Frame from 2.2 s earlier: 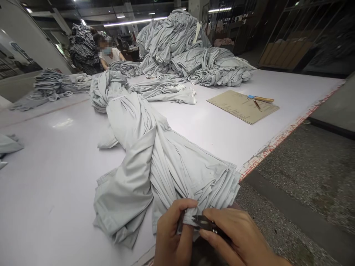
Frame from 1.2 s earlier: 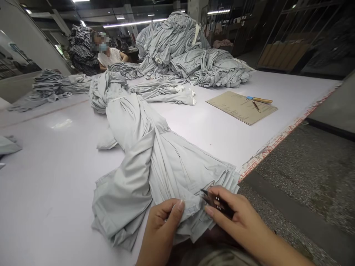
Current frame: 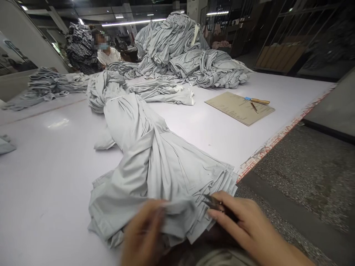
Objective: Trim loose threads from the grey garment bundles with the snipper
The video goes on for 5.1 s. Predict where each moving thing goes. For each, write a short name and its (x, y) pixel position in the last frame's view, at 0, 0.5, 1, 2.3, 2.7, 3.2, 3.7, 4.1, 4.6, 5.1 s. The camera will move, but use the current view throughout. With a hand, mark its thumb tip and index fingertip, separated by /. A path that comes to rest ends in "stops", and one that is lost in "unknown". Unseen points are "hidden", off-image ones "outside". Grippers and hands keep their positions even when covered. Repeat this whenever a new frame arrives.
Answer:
black thread snipper: (219, 205) (224, 194) (230, 186) (212, 205) (205, 217) (215, 183) (204, 210) (214, 193) (228, 181) (209, 194)
right hand: (211, 207)/(217, 216) (217, 199)/(217, 198) (221, 191)/(219, 190) (207, 209)/(204, 210) (196, 218)/(201, 226) (204, 186)/(205, 190) (193, 209)/(201, 215) (204, 195)/(210, 199) (217, 184)/(222, 188) (194, 199)/(196, 190)

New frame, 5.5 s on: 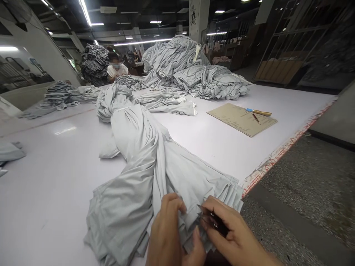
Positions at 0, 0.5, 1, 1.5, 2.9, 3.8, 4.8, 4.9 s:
black thread snipper: (214, 219) (212, 234) (208, 230) (218, 203) (243, 189) (214, 227) (217, 239) (219, 221)
left hand: (186, 225)/(185, 213) (188, 227)/(196, 214) (189, 227)/(194, 215) (183, 213)/(182, 229) unknown
right hand: (206, 221)/(205, 228) (204, 238)/(203, 237) (201, 231)/(206, 244) (206, 207)/(205, 211) (231, 191)/(235, 196) (214, 228)/(210, 232) (206, 241)/(208, 240) (212, 222)/(210, 223)

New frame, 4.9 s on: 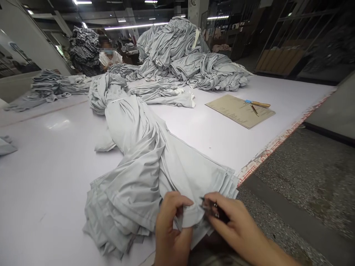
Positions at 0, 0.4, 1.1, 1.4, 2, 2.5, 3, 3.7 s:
black thread snipper: (214, 209) (219, 212) (235, 185) (247, 178) (216, 199) (216, 222) (210, 216) (221, 206)
left hand: (193, 209)/(189, 210) (187, 197)/(189, 223) (169, 200)/(183, 210) (222, 182)/(219, 178) (196, 204)/(195, 208) (197, 208)/(194, 202) (197, 210)/(194, 207) (187, 192)/(185, 217)
right hand: (207, 210)/(205, 211) (208, 216)/(213, 219) (225, 188)/(227, 190) (238, 180)/(237, 184) (211, 200)/(207, 201) (204, 224)/(208, 225) (203, 217)/(210, 228) (208, 208)/(214, 212)

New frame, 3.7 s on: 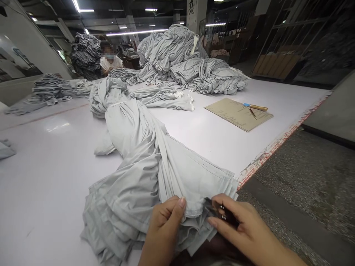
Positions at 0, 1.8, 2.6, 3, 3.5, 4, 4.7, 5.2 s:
black thread snipper: (221, 211) (197, 210) (235, 199) (229, 221) (227, 229) (226, 224) (227, 225) (217, 226)
tied bundle of grey trousers: (153, 159) (141, 151) (148, 147) stops
left hand: (187, 196)/(185, 222) (89, 190)/(82, 198) (223, 206)/(218, 211) (201, 212)/(201, 195) (212, 215)/(207, 209) (209, 213)/(205, 213) (202, 206)/(197, 232) (205, 207)/(197, 233)
right hand: (209, 213)/(214, 217) (189, 211)/(195, 216) (225, 196)/(222, 191) (216, 220)/(224, 229) (219, 231)/(218, 230) (220, 225)/(223, 238) (219, 229)/(221, 232) (214, 228)/(222, 241)

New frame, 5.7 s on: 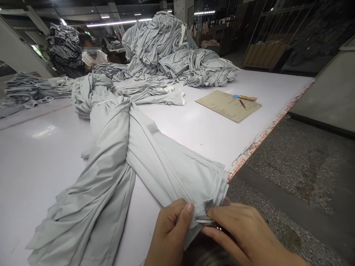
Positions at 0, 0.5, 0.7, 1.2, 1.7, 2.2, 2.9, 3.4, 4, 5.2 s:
black thread snipper: (210, 222) (241, 182) (241, 185) (216, 206) (219, 225) (213, 219) (221, 200) (212, 221) (211, 221) (209, 226)
left hand: (195, 201)/(185, 226) (217, 184)/(215, 185) (211, 179)/(214, 185) (193, 212)/(188, 220) (199, 203)/(193, 204) (201, 206)/(193, 207) (185, 197)/(181, 224) (191, 203)/(184, 231) (191, 201)/(180, 231) (195, 201)/(186, 228)
right hand: (205, 224)/(217, 237) (233, 185)/(235, 190) (232, 187)/(233, 193) (213, 211)/(211, 214) (211, 231)/(208, 227) (205, 217)/(208, 227) (210, 202)/(216, 210) (205, 222)/(220, 237) (206, 224)/(219, 239) (204, 226)/(214, 237)

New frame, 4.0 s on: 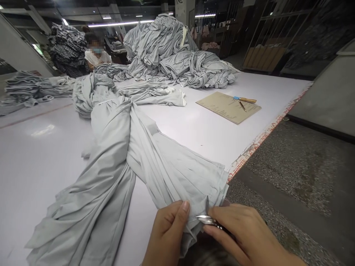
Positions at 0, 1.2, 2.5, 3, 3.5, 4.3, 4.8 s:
black thread snipper: (211, 221) (210, 226) (236, 187) (229, 190) (214, 220) (221, 216) (219, 220)
left hand: (192, 201)/(181, 230) (196, 200)/(187, 227) (199, 209)/(195, 196) unknown
right hand: (206, 223)/(220, 238) (204, 225)/(215, 236) (228, 190)/(230, 192) (221, 193)/(222, 195) (215, 226)/(209, 230) (215, 219)/(218, 226) (212, 220)/(219, 234)

